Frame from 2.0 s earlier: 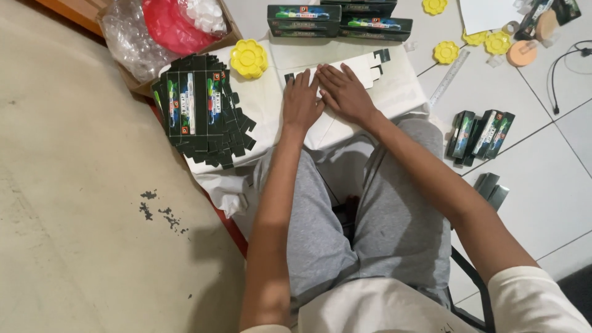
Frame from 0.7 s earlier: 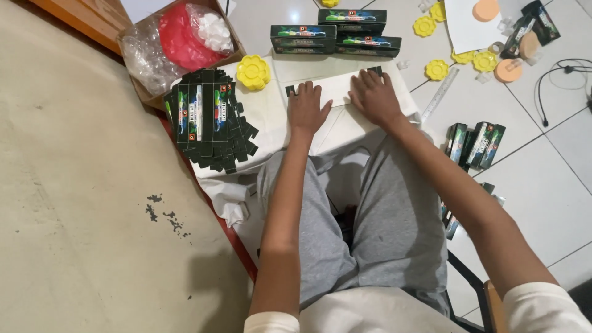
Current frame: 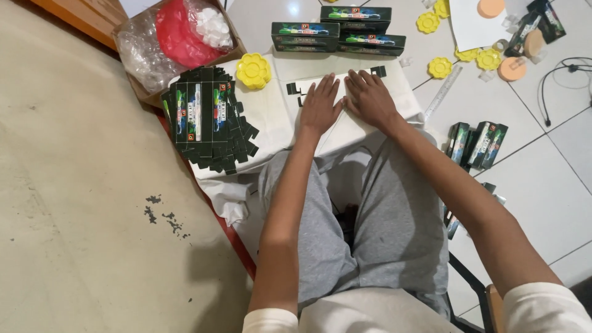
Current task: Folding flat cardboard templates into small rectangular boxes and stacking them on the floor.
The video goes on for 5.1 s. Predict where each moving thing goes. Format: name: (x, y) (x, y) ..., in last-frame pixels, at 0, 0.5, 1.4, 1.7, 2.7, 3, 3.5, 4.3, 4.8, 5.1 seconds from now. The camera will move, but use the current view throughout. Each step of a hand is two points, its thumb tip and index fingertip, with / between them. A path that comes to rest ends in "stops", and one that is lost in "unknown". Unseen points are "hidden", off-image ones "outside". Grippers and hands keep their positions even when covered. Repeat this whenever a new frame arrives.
left hand: (342, 100)/(337, 81) (325, 97)/(313, 86) (332, 102)/(322, 83) (333, 102)/(320, 87) (341, 99)/(336, 79) (334, 96)/(324, 81) (324, 101)/(317, 82) (336, 98)/(317, 83) (333, 97)/(315, 83) (331, 98)/(314, 83)
right hand: (345, 98)/(346, 80) (345, 95)/(345, 80) (336, 99)/(329, 82) (345, 92)/(338, 79) (347, 98)/(350, 79) (348, 96)/(349, 79) (350, 94)/(351, 79) (339, 97)/(334, 80) (365, 78)/(361, 72) (358, 87)/(358, 73)

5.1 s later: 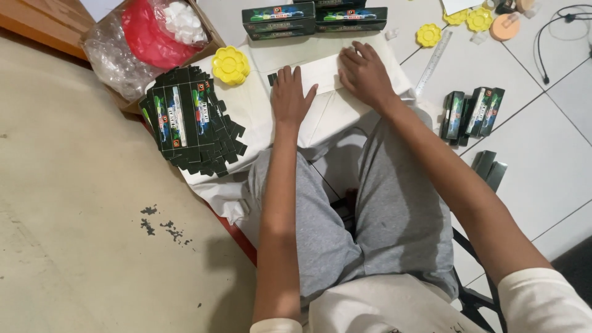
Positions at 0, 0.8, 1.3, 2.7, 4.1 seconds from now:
left hand: (315, 84)/(296, 69) (326, 86)/(324, 65) (325, 85)/(310, 68) (313, 90)/(297, 74) (325, 78)/(316, 63)

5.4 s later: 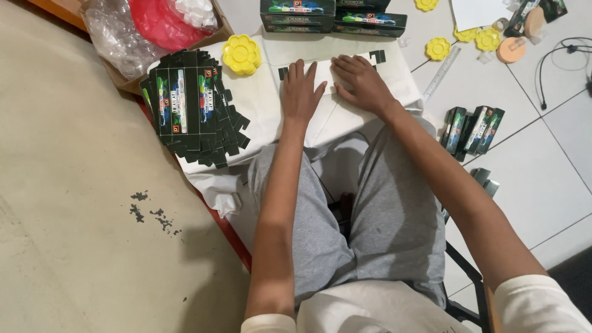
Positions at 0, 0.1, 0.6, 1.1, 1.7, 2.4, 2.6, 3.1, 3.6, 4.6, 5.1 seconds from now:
left hand: (323, 82)/(311, 63) (326, 83)/(311, 62) (326, 83)/(310, 64) (324, 81)/(308, 63) (341, 77)/(331, 59) (309, 81)/(301, 66) (313, 86)/(304, 65) (318, 82)/(305, 68) (319, 82)/(303, 68) (343, 85)/(341, 62) (327, 81)/(316, 64)
right hand: (338, 86)/(332, 63) (336, 84)/(331, 64) (360, 68)/(356, 63) (360, 72)/(356, 55) (352, 77)/(348, 61) (353, 72)/(348, 59) (355, 71)/(350, 58) (335, 86)/(328, 65) (353, 71)/(346, 61) (354, 72)/(354, 59) (354, 73)/(353, 61)

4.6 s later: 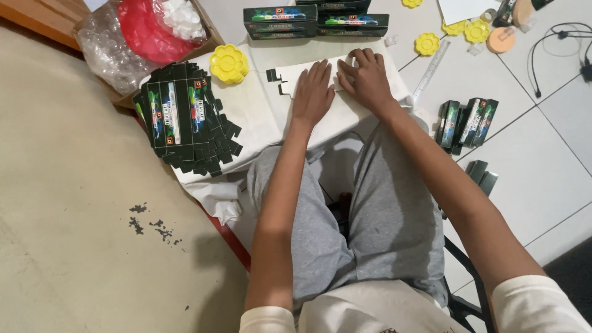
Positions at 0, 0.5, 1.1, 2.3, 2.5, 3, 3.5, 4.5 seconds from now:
left hand: (332, 87)/(328, 65) (316, 84)/(303, 68) (310, 85)/(296, 70) (314, 85)/(293, 73) (315, 85)/(296, 70) (334, 84)/(326, 63) (317, 84)/(306, 64) (313, 86)/(294, 70)
right hand: (340, 74)/(340, 61) (340, 75)/(339, 63) (333, 79)/(328, 63) (343, 75)/(340, 56) (342, 75)/(339, 59) (341, 74)/(341, 58) (342, 73)/(340, 55) (323, 87)/(318, 65)

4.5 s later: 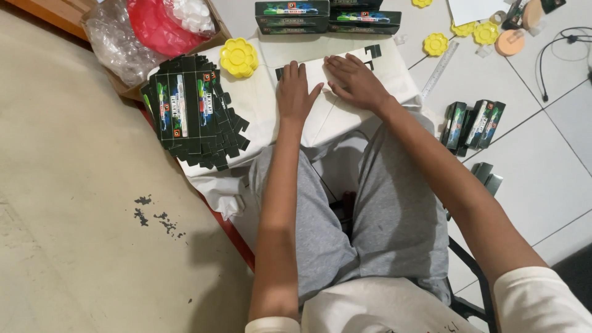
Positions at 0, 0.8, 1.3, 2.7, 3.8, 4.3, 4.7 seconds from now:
left hand: (320, 84)/(302, 67) (318, 80)/(299, 68) (335, 80)/(330, 59) (316, 84)/(306, 68) (317, 83)/(303, 68) (337, 82)/(331, 58) (335, 85)/(329, 58)
right hand: (331, 84)/(327, 63) (350, 68)/(348, 53) (348, 68)/(347, 57) (335, 78)/(328, 56) (342, 72)/(343, 57) stops

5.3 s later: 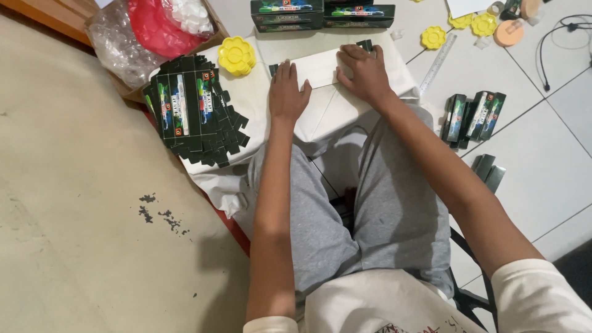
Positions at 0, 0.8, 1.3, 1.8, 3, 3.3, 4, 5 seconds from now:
left hand: (306, 82)/(292, 65) (314, 79)/(295, 66) (315, 78)/(290, 69) (309, 80)/(291, 70) (321, 78)/(308, 60) (311, 79)/(295, 64) (317, 83)/(298, 66) (318, 81)/(293, 65)
right hand: (339, 71)/(340, 54) (326, 73)/(318, 57) (333, 66)/(330, 57) (342, 62)/(342, 55) (342, 65)/(339, 53) (341, 65)/(338, 53) (328, 75)/(321, 55) (346, 57)/(345, 53)

